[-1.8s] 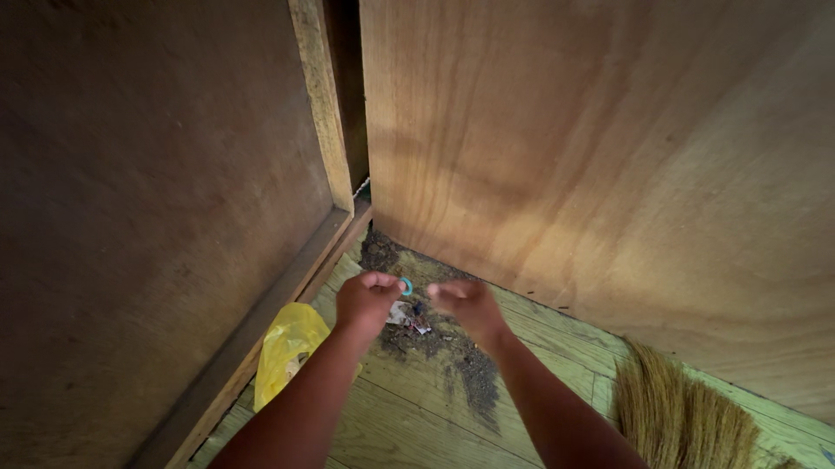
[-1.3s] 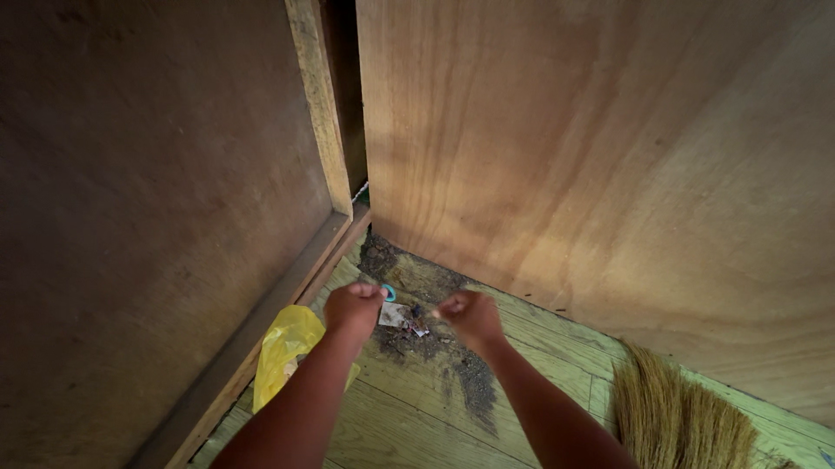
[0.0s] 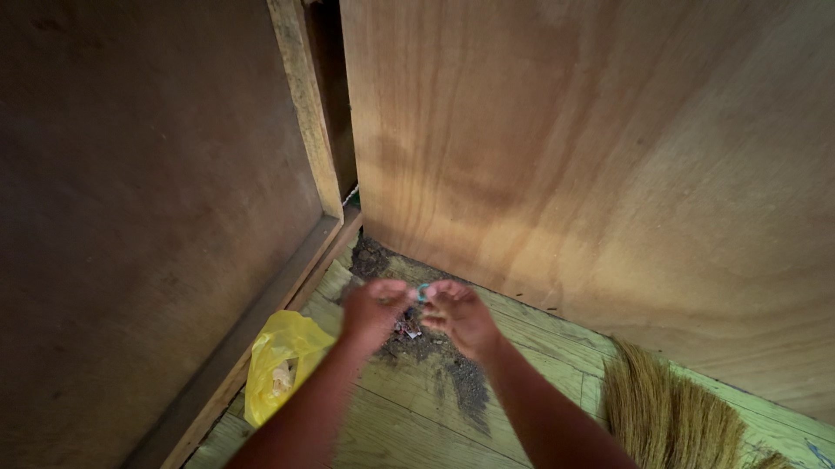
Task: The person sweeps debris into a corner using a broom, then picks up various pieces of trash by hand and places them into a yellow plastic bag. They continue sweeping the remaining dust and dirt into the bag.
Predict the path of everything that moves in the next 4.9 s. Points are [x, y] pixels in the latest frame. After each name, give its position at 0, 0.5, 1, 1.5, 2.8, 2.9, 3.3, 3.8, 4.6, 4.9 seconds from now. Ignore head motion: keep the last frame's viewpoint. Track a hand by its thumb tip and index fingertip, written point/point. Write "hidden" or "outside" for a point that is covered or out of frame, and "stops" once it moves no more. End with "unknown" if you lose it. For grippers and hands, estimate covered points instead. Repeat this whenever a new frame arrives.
small teal ring: [423, 293] [414, 290] [478, 296] [495, 281] outside outside outside outside outside hidden
left hand: [405, 289]/[402, 291] [412, 296]/[402, 301] [445, 287]/[437, 278] [487, 280]/[481, 282] outside outside outside outside [614, 303]/[608, 304] [417, 279]/[413, 267]
right hand: [430, 292]/[425, 297] [421, 298]/[418, 292] [483, 291]/[479, 290] [527, 295]/[523, 285] outside outside outside outside [699, 408]/[706, 391] [510, 363]/[507, 341]

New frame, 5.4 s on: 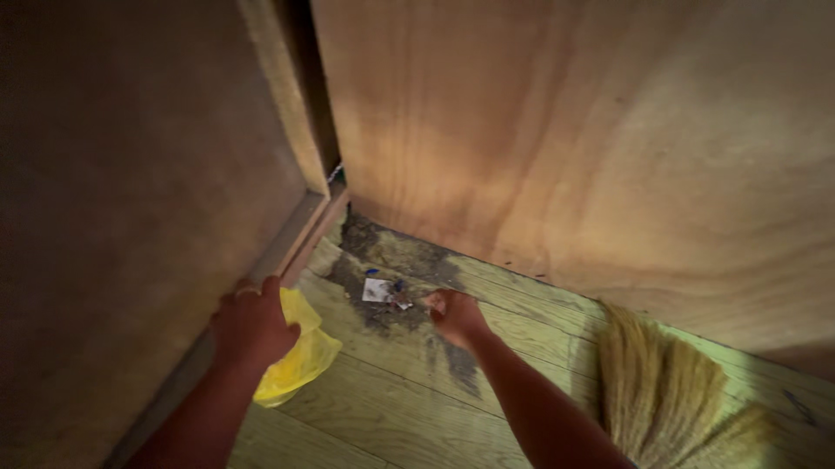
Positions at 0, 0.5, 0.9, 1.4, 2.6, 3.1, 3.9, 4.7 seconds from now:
yellow plastic bag: [298, 352] [301, 336] [321, 329] [297, 308] [275, 348] [267, 347] [286, 334] [280, 286]
white paper scraps: [378, 290] [378, 290] [378, 290] [387, 290] [342, 299] [317, 309] [317, 309] hidden
left hand: [285, 324]/[269, 292] [320, 280]/[316, 274] [308, 282]/[328, 288] [276, 290]/[291, 284] [313, 290]/[322, 289] [298, 298]/[311, 295] [298, 321]/[290, 308] [365, 342]/[358, 284]
right hand: [433, 312]/[429, 301] [367, 293]/[365, 287] [398, 298]/[389, 292] [383, 308]/[401, 277] [356, 301]/[346, 293] [346, 289]/[333, 275] [401, 312]/[419, 290] [441, 280]/[452, 266]

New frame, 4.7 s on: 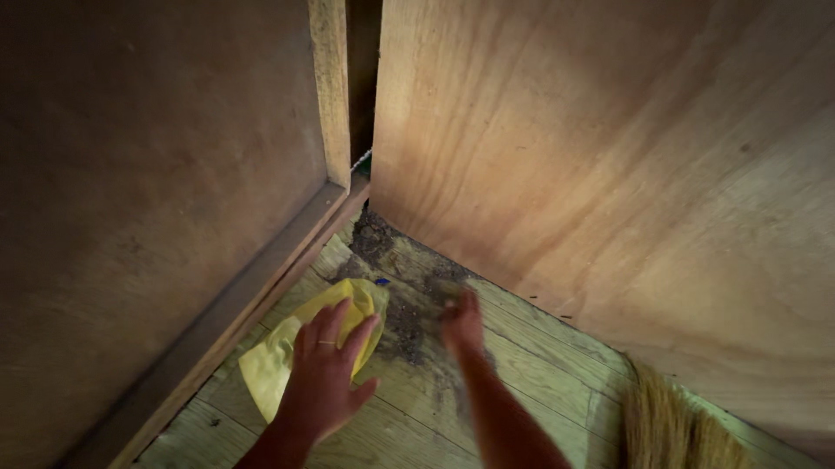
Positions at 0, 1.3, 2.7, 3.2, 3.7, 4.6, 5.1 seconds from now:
yellow plastic bag: [303, 341] [280, 353] [294, 354] [294, 362] [300, 363] [303, 363] [298, 367]
pile of dark dirt: [417, 313] [355, 289] [362, 293] [378, 282] [352, 288] [348, 308] [353, 332]
left hand: [370, 382]/[372, 309] [321, 378]/[318, 332] [306, 340]/[298, 305] [288, 336]/[284, 306] [299, 328]/[289, 292] [302, 317]/[302, 310] [294, 309]/[295, 285]
right hand: [449, 304]/[463, 288] [366, 259]/[371, 234] [384, 275]/[390, 251] [338, 295]/[328, 272] [366, 323]/[387, 276] [371, 263]/[363, 262] [298, 299]/[293, 298]

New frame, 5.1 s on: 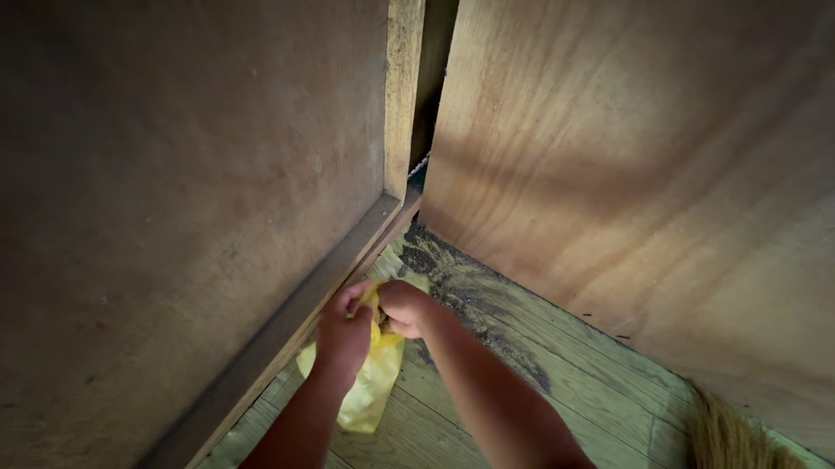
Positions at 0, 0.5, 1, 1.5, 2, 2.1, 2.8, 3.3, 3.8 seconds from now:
yellow plastic bag: [370, 365] [374, 353] [379, 346] [380, 346] [375, 342] [378, 344] [385, 336] [381, 337] [374, 353]
pile of dark dirt: [470, 306] [470, 306] [440, 292] [448, 305] [446, 268] [447, 264] [428, 263] [427, 271] [442, 259]
left hand: [366, 309]/[366, 287] [349, 309]/[348, 299] [351, 307]/[351, 296] [348, 306]/[351, 296] [344, 296]/[345, 284] [346, 297]/[347, 284] [360, 300]/[360, 288] [369, 290]/[371, 286] [352, 294]/[353, 287]
right hand: [365, 302]/[359, 301] [461, 310]/[492, 286] [417, 334]/[456, 294] [515, 345]/[558, 345] [411, 317]/[426, 278] [413, 311]/[424, 275] [425, 282]/[437, 265] [437, 269]/[438, 278] [384, 286]/[377, 286]

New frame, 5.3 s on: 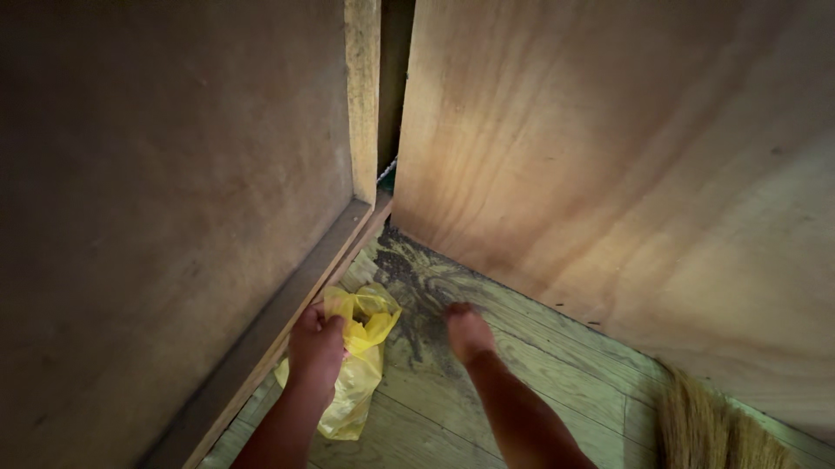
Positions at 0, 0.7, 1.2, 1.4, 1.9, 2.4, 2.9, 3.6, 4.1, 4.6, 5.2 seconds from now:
yellow plastic bag: [354, 362] [351, 363] [350, 351] [355, 347] [354, 355] [350, 359] [341, 370] [347, 350] [349, 360] [350, 362] [321, 346]
pile of dark dirt: [417, 293] [412, 300] [399, 274] [395, 259] [414, 279] [399, 278] [412, 297] [408, 277] [416, 288] [416, 322] [416, 322]
left hand: [342, 317]/[342, 309] [328, 322]/[329, 315] [332, 315]/[333, 308] [335, 312]/[336, 304] [335, 318]/[336, 312] [328, 321]/[332, 313] [314, 316]/[317, 313] [312, 316]/[318, 315] [323, 321]/[327, 319] [323, 317]/[315, 304] [433, 214]/[446, 224]
right hand: [454, 323]/[444, 314] [419, 289]/[424, 277] [401, 311]/[437, 279] [392, 302]/[405, 264] [425, 325]/[413, 313] [408, 282]/[406, 275] [416, 336]/[456, 304] [389, 325]/[385, 298] [434, 309]/[431, 307] [385, 262]/[375, 257] [478, 214]/[436, 209]

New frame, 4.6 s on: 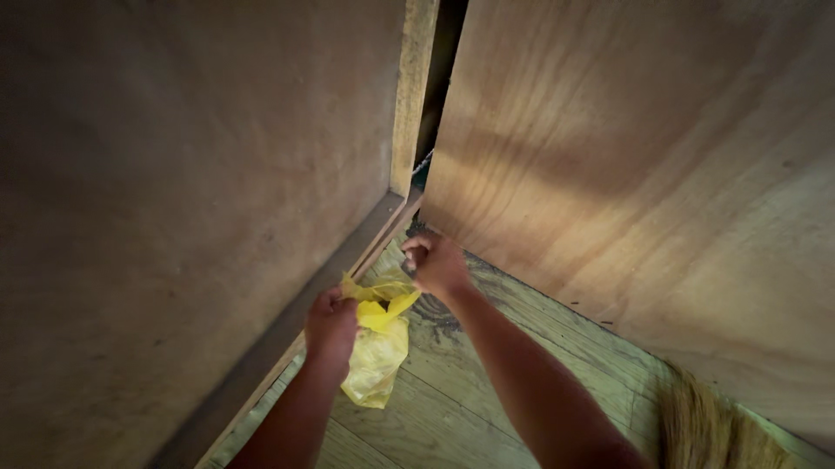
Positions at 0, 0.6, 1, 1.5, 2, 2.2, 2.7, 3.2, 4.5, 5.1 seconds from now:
yellow plastic bag: [377, 339] [355, 321] [355, 321] [375, 359] [363, 368] [359, 368] [338, 382] [356, 378] [349, 437] [349, 437]
straw broom: [711, 427] [711, 427] [711, 427] [711, 427] [711, 427] [711, 427] outside [549, 363] [468, 231] [465, 231]
left hand: [355, 299]/[347, 288] [456, 214]/[466, 225] [452, 259]/[429, 251] [401, 306]/[406, 275] [358, 268]/[353, 260] [345, 268]/[341, 258] [354, 298]/[348, 283] [369, 386]/[369, 372] [410, 306]/[395, 251] [485, 223]/[474, 200]
right hand: [411, 254]/[402, 250] [496, 215]/[458, 211] [482, 233]/[455, 228] outside outside outside outside [506, 249]/[526, 235] [492, 102]/[533, 81] [483, 247]/[492, 188]

